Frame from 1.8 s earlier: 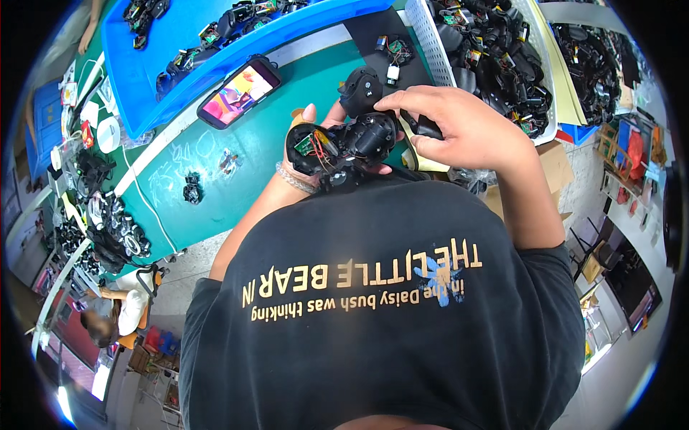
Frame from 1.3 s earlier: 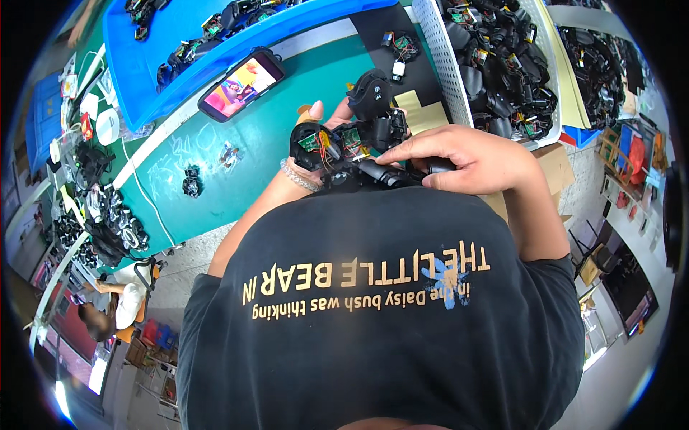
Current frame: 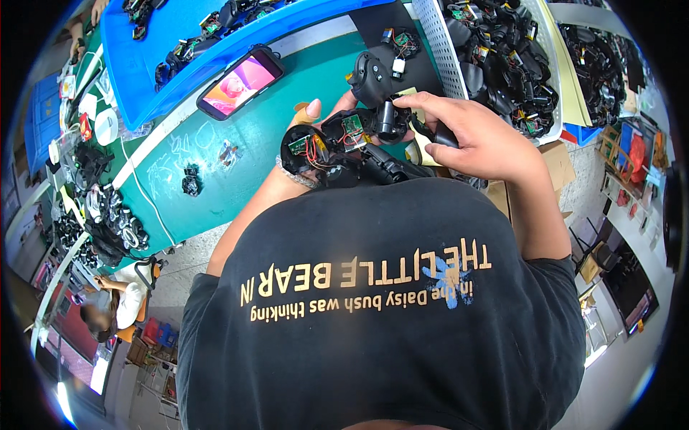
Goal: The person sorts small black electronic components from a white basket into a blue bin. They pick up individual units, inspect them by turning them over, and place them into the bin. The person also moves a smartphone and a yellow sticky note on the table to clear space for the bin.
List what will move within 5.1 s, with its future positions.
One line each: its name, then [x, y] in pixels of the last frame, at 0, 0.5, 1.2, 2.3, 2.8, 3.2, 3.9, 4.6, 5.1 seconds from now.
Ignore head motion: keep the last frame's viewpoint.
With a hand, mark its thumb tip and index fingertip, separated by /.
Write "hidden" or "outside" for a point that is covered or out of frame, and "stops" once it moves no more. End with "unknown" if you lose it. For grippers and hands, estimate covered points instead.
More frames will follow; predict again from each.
bunch of black electronic units: [344, 138] [345, 136] [334, 143] [333, 140] [342, 138] [343, 136] [323, 155] [378, 133] [346, 134]
black electronic unit: [439, 133] [427, 145] [388, 163] [390, 175] [431, 144] [436, 124] [370, 156] [414, 148] [387, 142]
black electronic unit: hidden hidden hidden hidden hidden hidden hidden [512, 65] [409, 109]
left hand: [312, 94]/[378, 86] [313, 91]/[372, 85] [323, 94]/[370, 92] [308, 90]/[365, 87] [300, 88]/[369, 85] [299, 88]/[371, 84] [290, 96]/[353, 99] [345, 84]/[410, 103] [313, 82]/[380, 93]
right hand: [439, 148]/[401, 103] [429, 153]/[378, 122] [390, 168]/[340, 155] [387, 182]/[328, 155] [450, 155]/[394, 122] [459, 132]/[409, 79] [357, 179]/[343, 146] [510, 73]/[521, 65] [421, 124]/[412, 93]

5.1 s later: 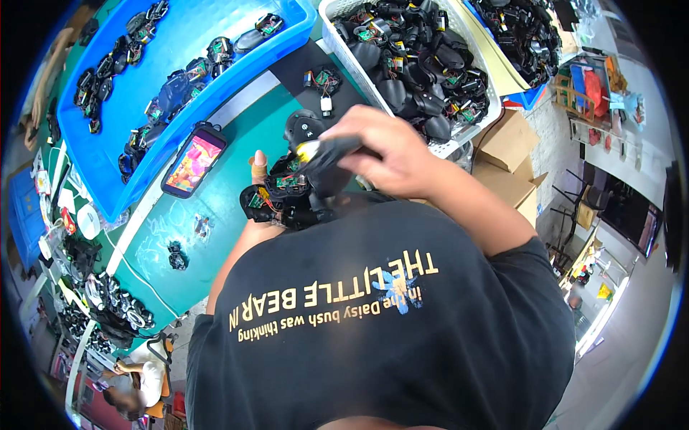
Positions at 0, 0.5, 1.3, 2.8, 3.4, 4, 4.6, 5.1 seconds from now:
bunch of black electronic units: [291, 187] [270, 192] [196, 184] [245, 49] [241, 47] [244, 45] [248, 26] [253, 23]
black electronic unit: [328, 154] [269, 184] [189, 185] hidden hidden hidden hidden hidden
bunch of black electronic units: hidden hidden hidden hidden hidden hidden [435, 69] [406, 46]
left hand: [247, 151]/[311, 139] [227, 170]/[281, 147] [170, 171]/[208, 131] [242, 33]/[244, 31] [232, 37]/[231, 31] [243, 28]/[236, 24] [242, 25]/[230, 23] [237, 26]/[228, 17]
right hand: [345, 163]/[326, 140] [297, 198]/[280, 195] [220, 182]/[196, 186] [283, 29]/[280, 32] [443, 33]/[443, 21] [439, 66]/[438, 53] [433, 71]/[438, 57] [404, 47]/[411, 43]

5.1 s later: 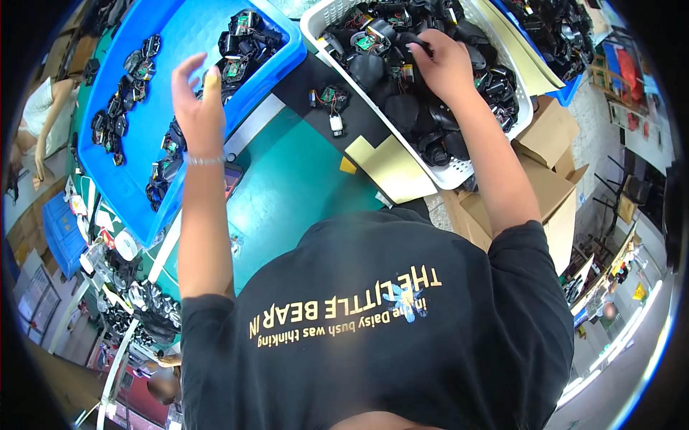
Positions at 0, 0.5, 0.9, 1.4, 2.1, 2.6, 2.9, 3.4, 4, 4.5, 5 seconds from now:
bunch of black electronic units: [415, 46] [403, 93] [308, 188] [300, 179] [319, 185] [329, 218] [327, 218] [329, 202] [337, 224] [334, 221] [335, 234]
black electronic unit: hidden hidden hidden [365, 67] [330, 191] [319, 216] [319, 214] [320, 192] [316, 221] [313, 215] hidden
black electronic unit: hidden hidden hidden hidden hidden hidden [407, 77] [344, 214] [341, 234] [338, 228] hidden
black electronic unit: hidden hidden hidden hidden hidden hidden hidden hidden [370, 67] [417, 73] [309, 256]
left hand: [216, 67]/[207, 58] [281, 116]/[327, 112] [278, 150]/[313, 142] [267, 151]/[310, 136] [300, 152]/[340, 151] [302, 181]/[339, 183] [299, 180]/[335, 182] [307, 160]/[337, 160] [299, 192]/[341, 194] [301, 187]/[342, 189] [328, 171]/[357, 176]
right hand: [412, 48]/[420, 42] [418, 92]/[411, 75] [324, 216]/[319, 208] [372, 79]/[349, 46] [333, 216]/[295, 167] [384, 70]/[379, 42] [413, 82]/[402, 62] [349, 212]/[337, 206] [380, 74]/[361, 46] [425, 58]/[417, 49] [301, 252]/[296, 244]

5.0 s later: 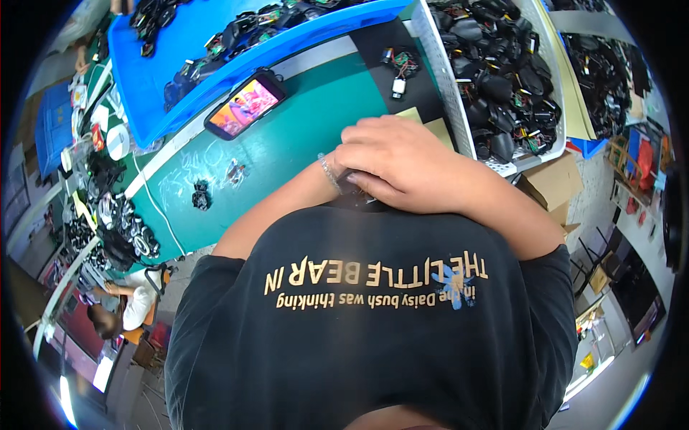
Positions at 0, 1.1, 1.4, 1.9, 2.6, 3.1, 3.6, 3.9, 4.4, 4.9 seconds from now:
bunch of black electronic units: [361, 188] [382, 179] [385, 178] [357, 177] [302, 161] [265, 132] [237, 25] [253, 28] [267, 17] [267, 17]
black electronic unit: hidden [471, 78] [516, 79] [394, 134] [296, 139] [269, 92] hidden hidden hidden hidden
left hand: [380, 124]/[401, 141] [366, 140]/[402, 161] [365, 135]/[401, 160] [341, 140]/[367, 146] [293, 135]/[318, 132] [247, 108]/[275, 97] [217, 10]/[235, 10] [265, 32]/[265, 28] [237, 25]/[234, 14] [378, 48]/[385, 35]
right hand: [356, 178]/[354, 168] [468, 88]/[470, 68] [533, 67]/[516, 49] [402, 98]/[363, 106] [289, 137]/[277, 127] [263, 87]/[253, 74] outside [278, 24]/[267, 21] [432, 25]/outside [514, 72]/[528, 62]

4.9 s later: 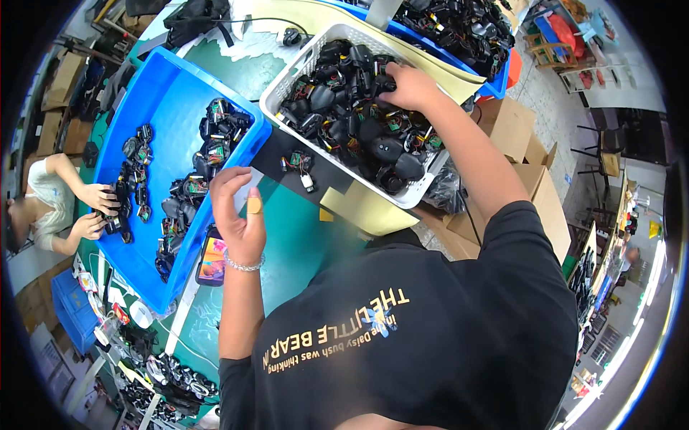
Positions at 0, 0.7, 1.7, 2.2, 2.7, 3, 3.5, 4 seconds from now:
bunch of black electronic units: [382, 84] [307, 229] [285, 246] [317, 265] [306, 258] [305, 251] [300, 270] [295, 268]
black electronic unit: hidden hidden [361, 46] [307, 255] [290, 254] [291, 244] hidden hidden
black electronic unit: hidden hidden hidden hidden [344, 68] [333, 125] [313, 264] [306, 275]
left hand: [254, 188]/[251, 178] [278, 182]/[318, 166] [254, 226]/[277, 203] [288, 240]/[320, 222] [268, 243]/[306, 229] [272, 229]/[306, 219] [279, 243]/[322, 231] [268, 257]/[306, 238]
right hand: [384, 95]/[390, 74] [317, 212]/[309, 202] [356, 45]/[355, 39] [319, 251]/[302, 242] [352, 70]/[346, 61] [333, 121]/[329, 111] [313, 256]/[303, 245] [338, 60]/[337, 44]

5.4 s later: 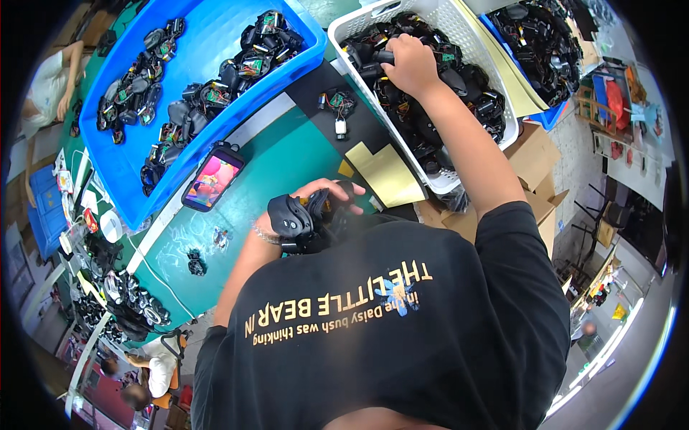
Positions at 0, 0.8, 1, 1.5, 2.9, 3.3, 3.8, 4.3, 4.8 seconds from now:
bunch of black electronic units: [310, 223] [284, 224] [263, 228] [112, 239] [154, 168] [155, 165] [151, 171] stops
black electronic unit: [289, 217] [276, 210] [262, 216] [129, 209] hidden hidden hidden hidden hidden
black electronic unit: [381, 59] [300, 221] [281, 226] hidden hidden hidden hidden hidden hidden
black electronic unit: hidden hidden hidden hidden hidden [406, 54] [424, 66] [337, 203] [298, 202]
left hand: [324, 210]/[345, 197] [287, 189]/[304, 176] [269, 199]/[285, 182] [120, 201]/[127, 174] [151, 182]/[146, 171] [145, 172]/[142, 167] [168, 134]/[156, 121] [301, 168]/[349, 163] [275, 181]/[306, 164]
right hand: [384, 62]/[391, 50] [308, 231]/[306, 217] [290, 250]/[278, 229] [126, 211]/[108, 195] [198, 176]/[178, 158] [406, 57]/[414, 32] [425, 47]/[409, 50] [348, 145]/[338, 108] [417, 25]/[421, 17]

